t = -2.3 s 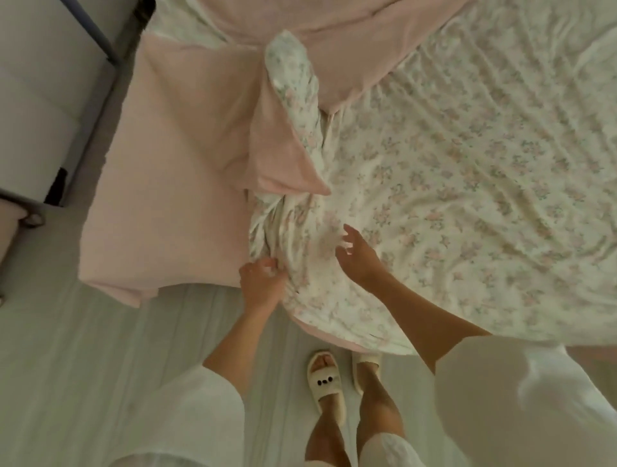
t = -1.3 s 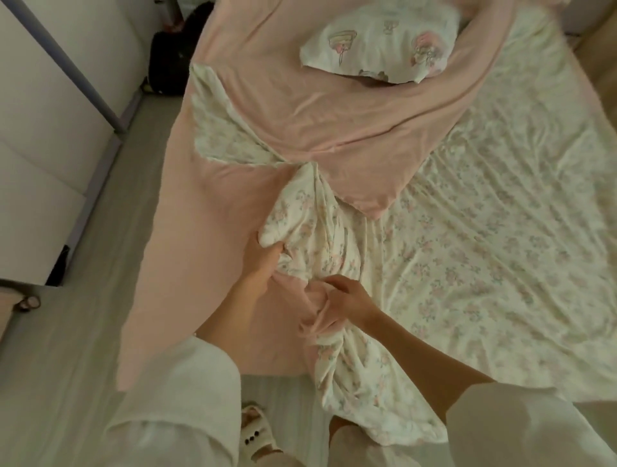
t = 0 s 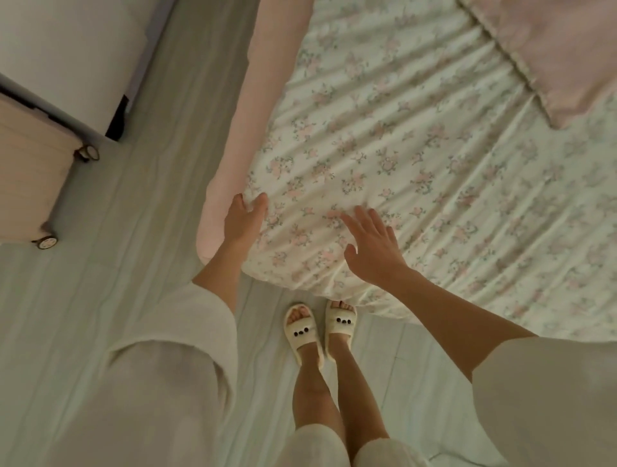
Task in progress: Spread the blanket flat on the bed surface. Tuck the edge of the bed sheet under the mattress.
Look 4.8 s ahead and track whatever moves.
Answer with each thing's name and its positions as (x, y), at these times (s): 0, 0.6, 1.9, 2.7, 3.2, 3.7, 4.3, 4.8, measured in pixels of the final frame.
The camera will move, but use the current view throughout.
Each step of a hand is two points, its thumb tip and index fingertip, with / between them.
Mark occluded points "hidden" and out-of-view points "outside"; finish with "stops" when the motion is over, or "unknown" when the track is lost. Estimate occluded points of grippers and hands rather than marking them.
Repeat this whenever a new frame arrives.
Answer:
floral blanket with pink underside: (434, 154) (433, 127) (549, 88) stops
pink bed sheet: (255, 106) (255, 106) (255, 106) (255, 106) (255, 106) (255, 106) outside outside
left hand: (266, 193)/(248, 196) (229, 194)/(210, 193) outside outside outside outside outside outside
right hand: (350, 245)/(342, 208) (340, 233)/(324, 205) (136, 13)/(157, 6) outside outside outside outside outside

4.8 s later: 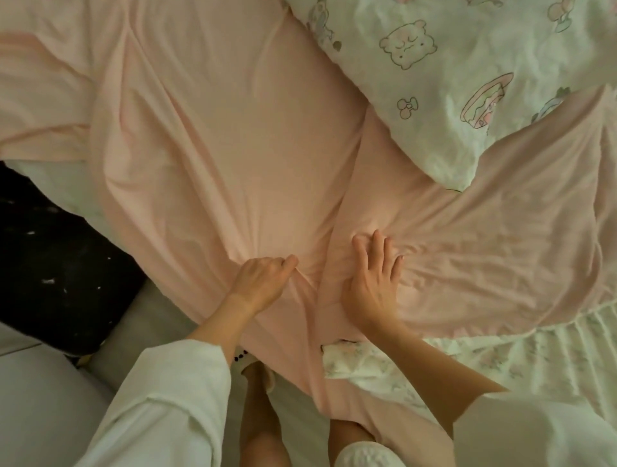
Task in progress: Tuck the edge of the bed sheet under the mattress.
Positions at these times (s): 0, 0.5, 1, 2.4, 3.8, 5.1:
pink bed sheet: (222, 144) (239, 172) (246, 191) (175, 84) (50, 71) (83, 92)
left hand: (266, 285)/(283, 271) (207, 281)/(178, 256) (152, 286)/(159, 292) (30, 149)/(43, 157) outside outside
right hand: (363, 280)/(360, 233) (267, 315)/(261, 287) (233, 299)/(238, 287) (72, 143)/(75, 131) outside (11, 202)/(19, 200)

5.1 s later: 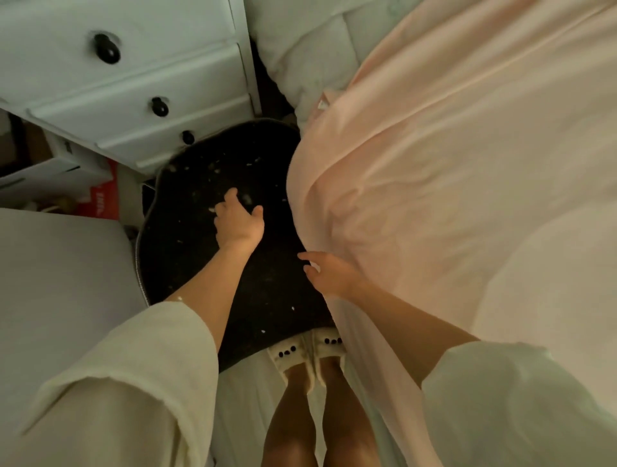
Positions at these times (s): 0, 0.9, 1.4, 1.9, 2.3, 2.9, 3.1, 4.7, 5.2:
pink bed sheet: (472, 193) (601, 51) (555, 30) (513, 3) (515, 5) (497, 32) (476, 48) (453, 34) (471, 18)
left hand: (259, 207)/(232, 185) (366, 77)/(344, 73) outside outside outside outside outside outside outside
right hand: (306, 265)/(299, 250) (432, 34)/outside outside outside outside outside outside outside outside

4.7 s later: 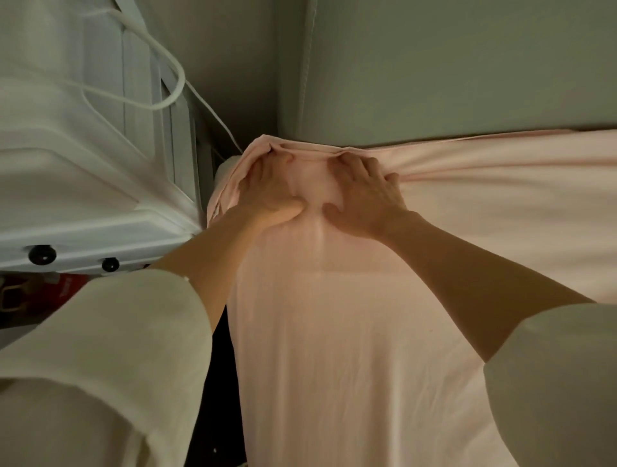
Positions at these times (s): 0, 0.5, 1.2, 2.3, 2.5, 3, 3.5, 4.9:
pink bed sheet: (386, 279) (395, 283) (396, 283) (409, 310) (404, 305) (397, 289) (406, 289) (433, 356)
left hand: (302, 190)/(283, 151) (289, 149)/(273, 142) (305, 193)/(288, 161) (270, 136)/(270, 142) (265, 116)/(261, 133) (278, 177)/(266, 129) (307, 176)/(292, 147) (268, 249)/(283, 215)
right hand: (326, 205)/(332, 162) (351, 180)/(350, 170) (335, 198)/(335, 178) (330, 172)/(340, 143) (338, 143)/(352, 127) (339, 154)/(341, 143) (370, 197)/(363, 166) (405, 226)/(397, 219)

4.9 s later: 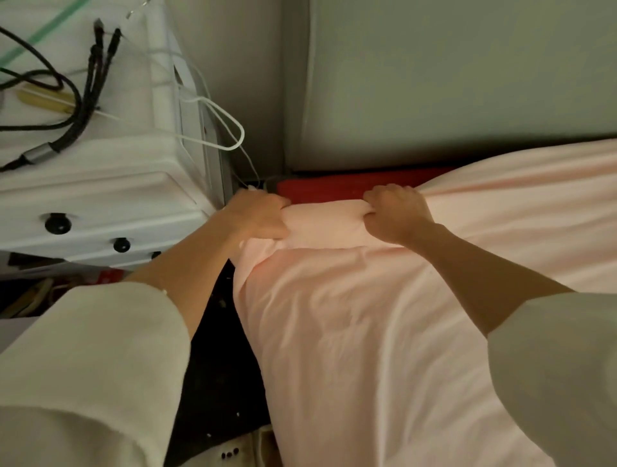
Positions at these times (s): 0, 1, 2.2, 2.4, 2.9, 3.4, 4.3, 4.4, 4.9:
pink bed sheet: (395, 299) (401, 315) (395, 316) (401, 315) (430, 311) (424, 307) (386, 288) (388, 288) (372, 294)
left hand: (283, 232)/(291, 210) (206, 221)/(213, 207) (174, 236)/(168, 226) (182, 229)/(165, 219) (190, 233)/(185, 216) (234, 232)/(233, 234) (270, 176)/(270, 151) (281, 182)/(288, 153) (297, 206)/(290, 181)
right hand: (374, 213)/(369, 210) (314, 246)/(304, 217) (290, 258)/(286, 234) (296, 265)/(287, 245) (302, 284)/(293, 264) (337, 251)/(318, 211) (353, 194)/(348, 173) (348, 198)/(345, 175) (344, 197)/(342, 174)

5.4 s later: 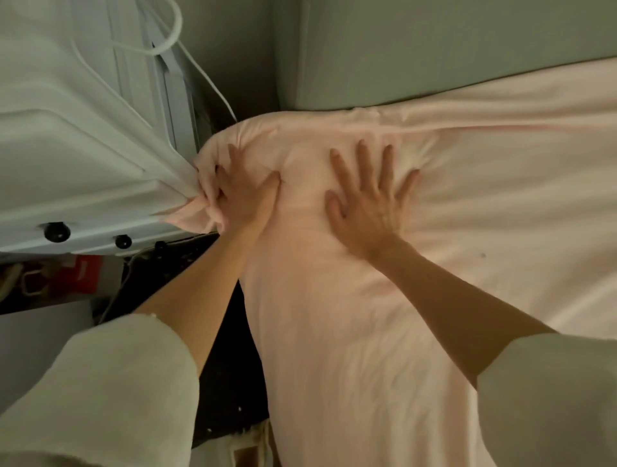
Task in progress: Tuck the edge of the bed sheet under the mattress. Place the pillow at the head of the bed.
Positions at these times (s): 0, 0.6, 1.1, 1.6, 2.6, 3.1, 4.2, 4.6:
pink bed sheet: (395, 279) (424, 267) (455, 285) (465, 306) stops
left hand: (273, 168)/(231, 144) (302, 179)/(273, 143) (341, 263)/(317, 217) outside/(387, 415) outside outside outside outside
right hand: (327, 190)/(335, 145) (335, 172)/(335, 140) (355, 316)/(377, 277) outside outside outside outside outside

